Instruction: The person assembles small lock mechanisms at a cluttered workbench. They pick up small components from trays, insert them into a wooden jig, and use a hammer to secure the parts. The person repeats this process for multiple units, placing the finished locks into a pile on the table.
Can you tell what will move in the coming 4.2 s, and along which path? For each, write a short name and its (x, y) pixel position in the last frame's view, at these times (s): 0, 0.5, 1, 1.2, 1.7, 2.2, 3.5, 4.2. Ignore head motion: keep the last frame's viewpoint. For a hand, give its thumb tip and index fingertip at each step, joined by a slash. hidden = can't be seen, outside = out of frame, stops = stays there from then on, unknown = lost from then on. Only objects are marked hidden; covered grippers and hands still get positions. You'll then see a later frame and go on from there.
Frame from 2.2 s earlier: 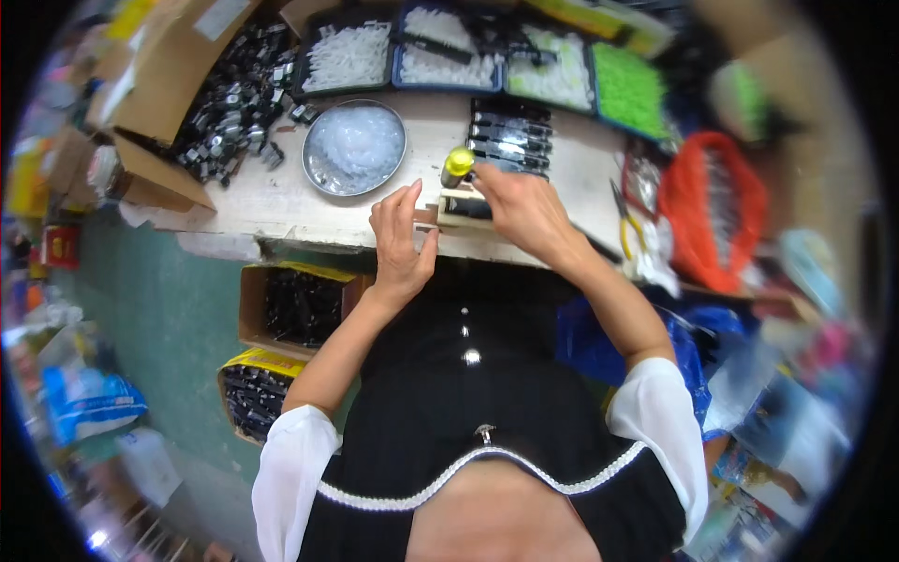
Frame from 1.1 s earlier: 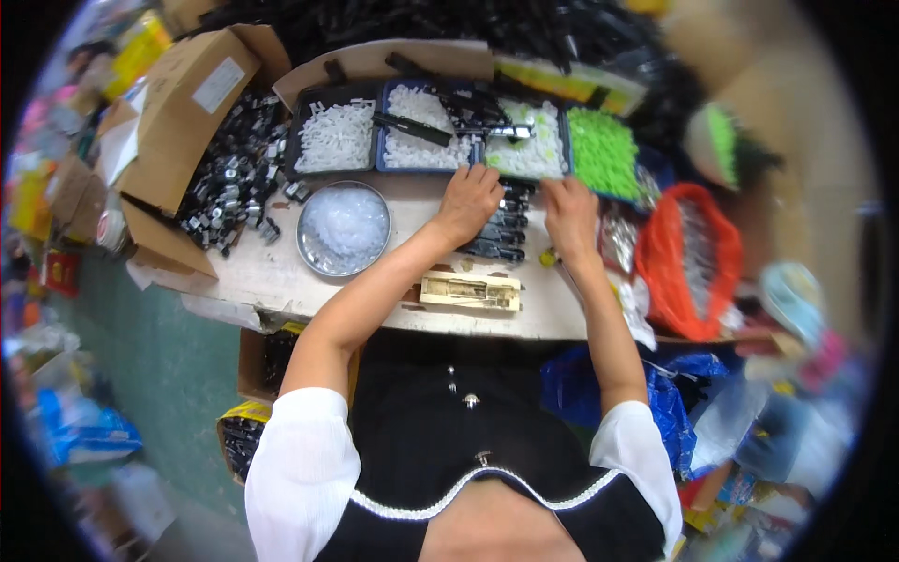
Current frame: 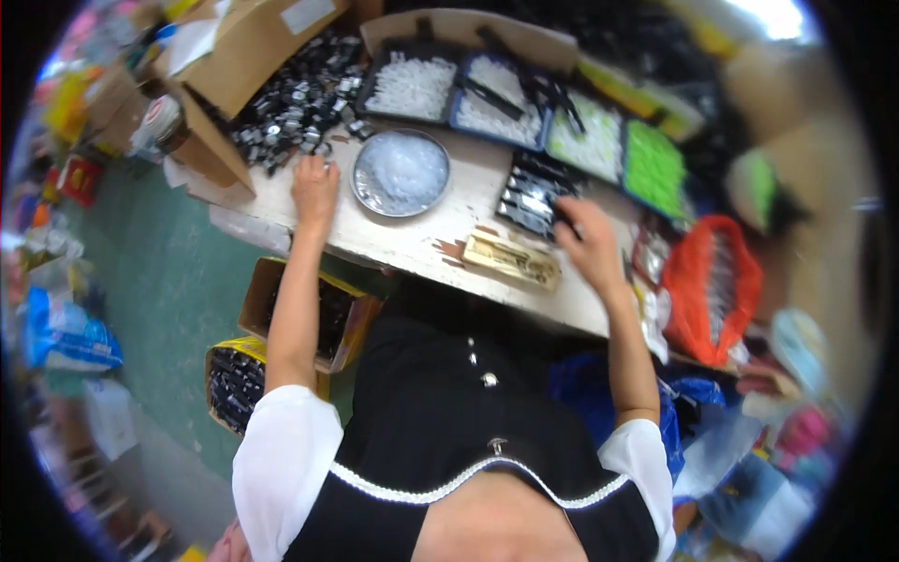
black lock housing: (567, 222) (512, 261) (508, 258) (507, 259) (501, 256) (499, 256) (506, 262) (506, 262)
small metal latch block: (315, 157) (361, 182) (488, 237) (490, 244) (479, 247) (480, 246) hidden hidden
small white plastic piece: hidden hidden hidden hidden hidden hidden (541, 243) (523, 244)
left hand: (333, 165)/(324, 162) (368, 187)/(367, 177) (490, 240)/(488, 229) (489, 240)/(486, 233) (480, 252)/(484, 239) (483, 254)/(491, 236) (537, 239)/(540, 232) (520, 246)/(528, 238)
right hand: (563, 226)/(563, 204) (485, 276)/(477, 243) (525, 245)/(524, 245) (521, 244)/(518, 241) (524, 246)/(523, 236) (524, 250)/(518, 238) (647, 244)/(645, 238) (661, 252)/(658, 250)

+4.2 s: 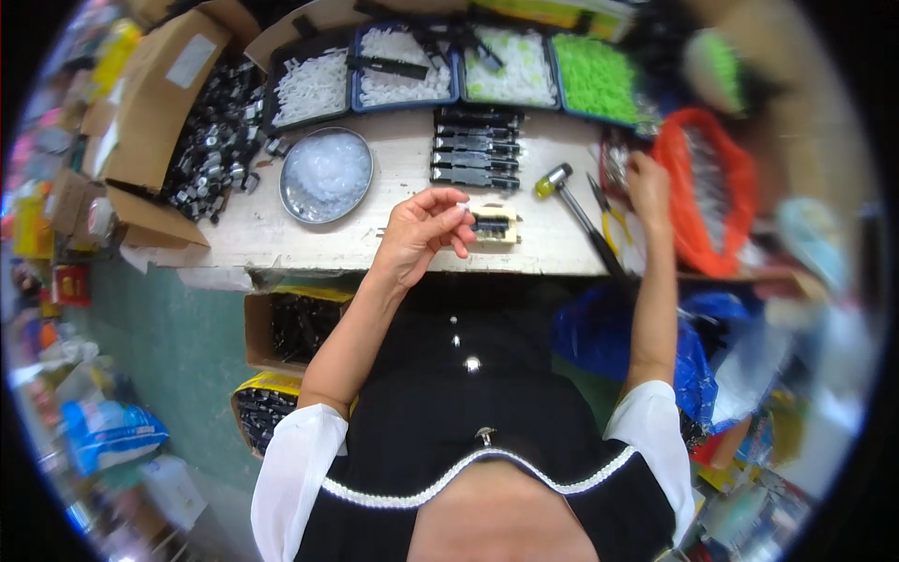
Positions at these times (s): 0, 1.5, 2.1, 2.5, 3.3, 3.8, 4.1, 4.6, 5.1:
small white plastic piece: (462, 207) (469, 238) (458, 224) (450, 218) (440, 210) hidden hidden hidden hidden
small pale green plastic piece: hidden hidden hidden hidden hidden hidden hidden (498, 63) (467, 167)
left hand: (458, 210)/(466, 198) (469, 244)/(473, 223) (457, 230)/(461, 211) (449, 226)/(454, 210) (434, 219)/(436, 203) (488, 145)/(477, 136) (481, 85)/(485, 82) (490, 63)/(492, 66) (466, 173)/(472, 158)
right hand: (632, 165)/(629, 164) (488, 231)/(485, 225) (474, 222)/(472, 213) (459, 222)/(461, 215) (453, 218)/(451, 213) (627, 169)/(626, 162) (623, 172)/(621, 166) (626, 170)/(622, 162) (631, 171)/(624, 158)

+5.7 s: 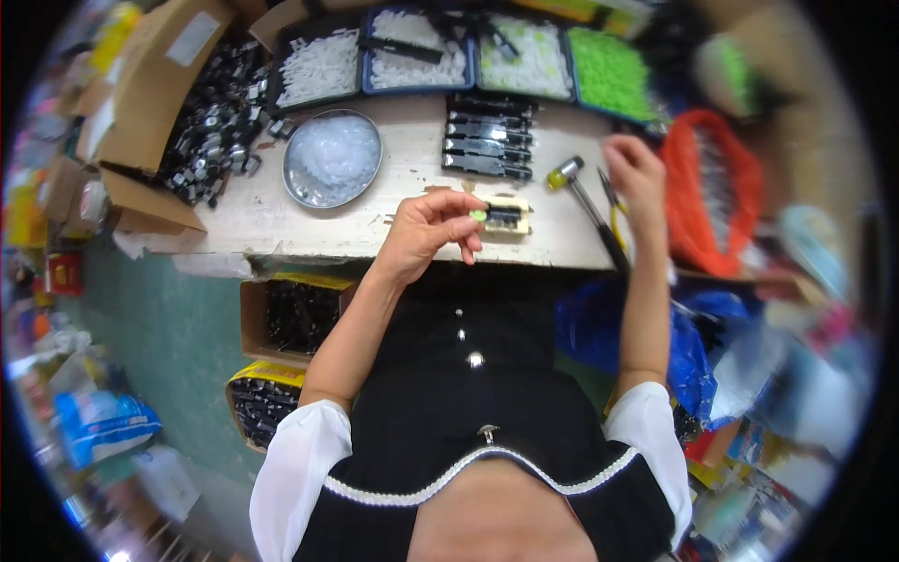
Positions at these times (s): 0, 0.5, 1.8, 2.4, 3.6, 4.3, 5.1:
small bright green plastic piece: hidden hidden hidden hidden (593, 65) (517, 181) (515, 183)
left hand: (472, 222)/(483, 205) (485, 226)/(495, 208) (455, 223)/(457, 197) (466, 216)/(466, 200) (596, 70)/(599, 67) (528, 184)/(533, 174) (518, 192)/(522, 180)
right hand: (603, 154)/(600, 149) (499, 192)/(496, 185) (475, 216)/(475, 210) (550, 187)/(549, 178) (631, 173)/(627, 162) (555, 190)/(549, 177) (542, 198)/(530, 181)

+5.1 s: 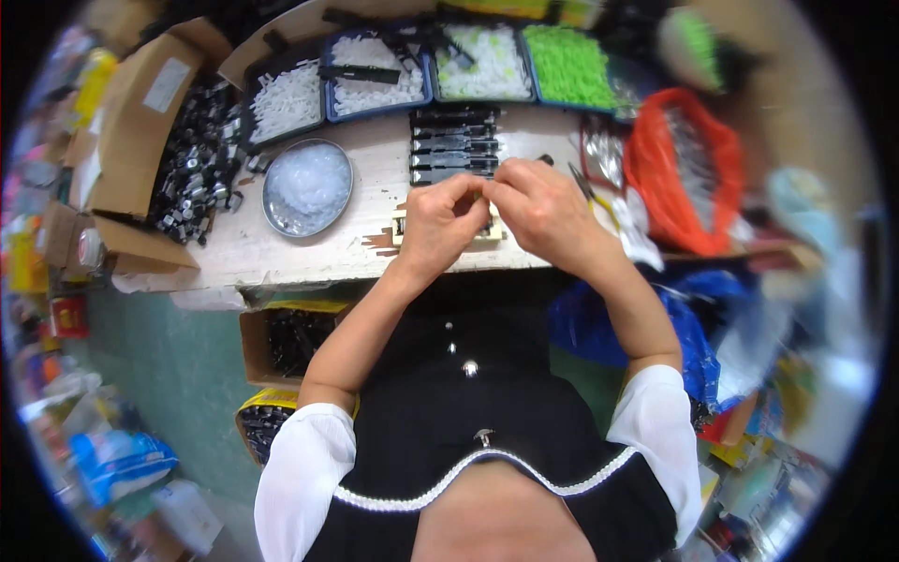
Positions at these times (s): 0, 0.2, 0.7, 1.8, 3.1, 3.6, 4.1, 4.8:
small bright green plastic piece: (487, 189) (484, 191) (483, 209) (443, 223) hidden (442, 225) stops
white plastic pin: hidden hidden hidden hidden hidden hidden (285, 71) (302, 202)
left hand: (483, 200)/(487, 186) (483, 198)/(490, 180) (473, 214)/(476, 202) (439, 229)/(436, 222) (450, 230)/(448, 223) (305, 88)/(293, 85) (289, 76)/(286, 69) (304, 208)/(297, 199)
right hand: (505, 203)/(490, 188) (506, 197)/(499, 186) (496, 203)/(488, 191) (460, 222)/(465, 220) (692, 185)/(700, 165) (691, 183)/(695, 174) (704, 178)/(705, 174) (721, 176)/(726, 165)

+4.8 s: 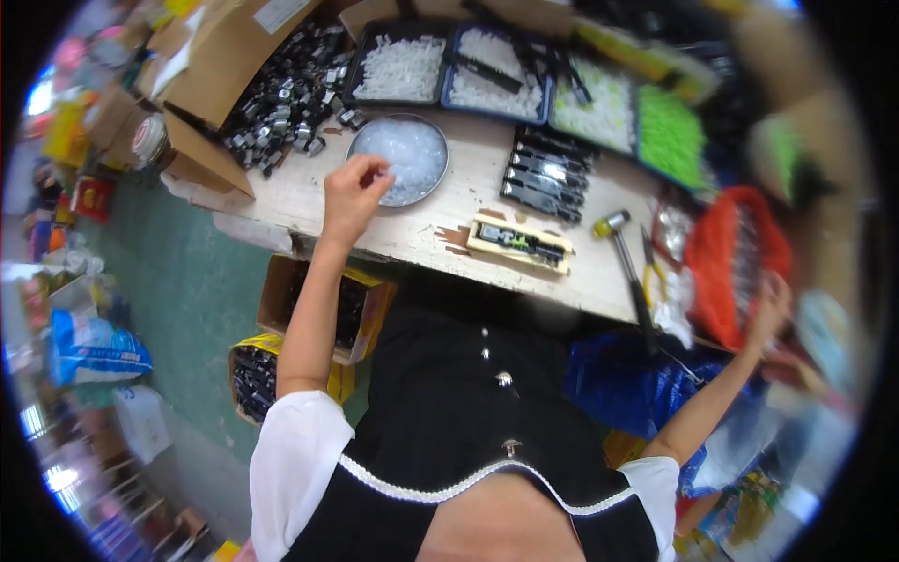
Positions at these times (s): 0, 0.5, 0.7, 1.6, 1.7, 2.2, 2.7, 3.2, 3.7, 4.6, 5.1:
white plastic pin: (389, 171) (405, 180) (402, 179) (502, 218) (505, 222) (525, 238) (523, 237) (524, 239) (525, 240) hidden hidden
metal coil spring: hidden (704, 242) (669, 243) (523, 230) (520, 233) (555, 248) (545, 245) stops
left hand: (388, 177)/(385, 166) (405, 183)/(406, 177) (399, 185)/(403, 177) (493, 209)/(498, 202) (496, 212)/(501, 207) (515, 243)/(521, 222) (516, 246)/(521, 222) (516, 247)/(516, 241) (516, 247)/(514, 245) (517, 252)/(518, 245) (514, 254)/(517, 248)
right hand: (765, 280)/(772, 272) (707, 252)/(714, 242) (671, 252)/(679, 243) (536, 242)/(536, 235) (534, 247)/(533, 242) (573, 256)/(577, 242) (555, 251)/(558, 241) (555, 253)/(556, 241) (569, 266)/(552, 256) (620, 146)/(613, 136) (639, 24)/(643, 18)

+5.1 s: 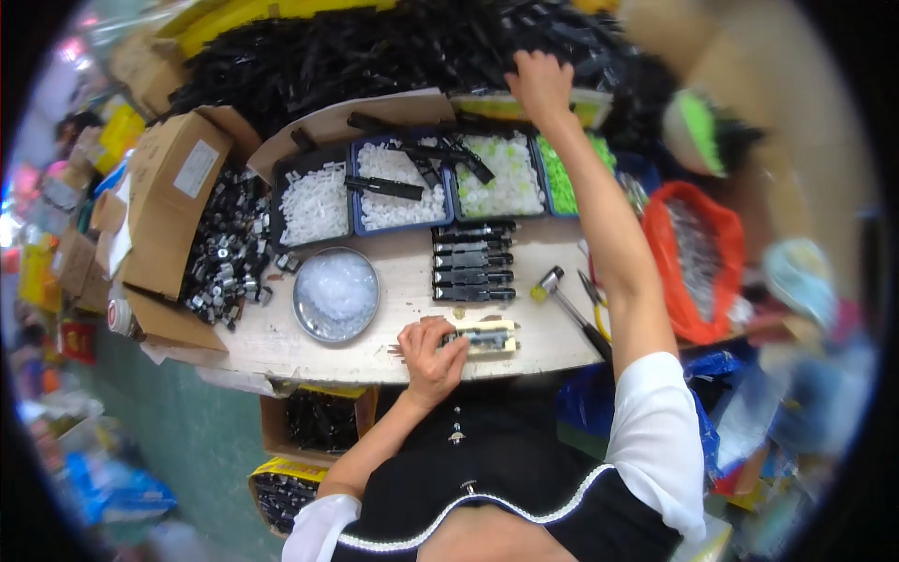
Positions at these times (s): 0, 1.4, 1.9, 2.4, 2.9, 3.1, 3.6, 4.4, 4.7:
small hammer with yellow face: (576, 312) (576, 312) (576, 312) (576, 312) (566, 311) (533, 338) (517, 340) (460, 322) (468, 356)
black lock cover plate: hidden (487, 326) (450, 347) (459, 347) (468, 344) (465, 346) (464, 343) (454, 351) (454, 351)
left hand: (465, 346)/(465, 341) (459, 353)/(456, 344) (423, 346)/(414, 316) (432, 347)/(439, 314) (427, 344)/(466, 333) (428, 343)/(467, 332) (432, 345)/(470, 333) (431, 340)/(406, 297) (399, 350)/(381, 310)
right hand: (517, 72)/(520, 63) (493, 321)/(493, 303) (454, 343)/(445, 330) (532, 309)/(538, 289) (564, 310)/(565, 296) (532, 341)/(531, 327) (521, 346)/(528, 343) (457, 325)/(465, 320) (470, 356)/(477, 350)

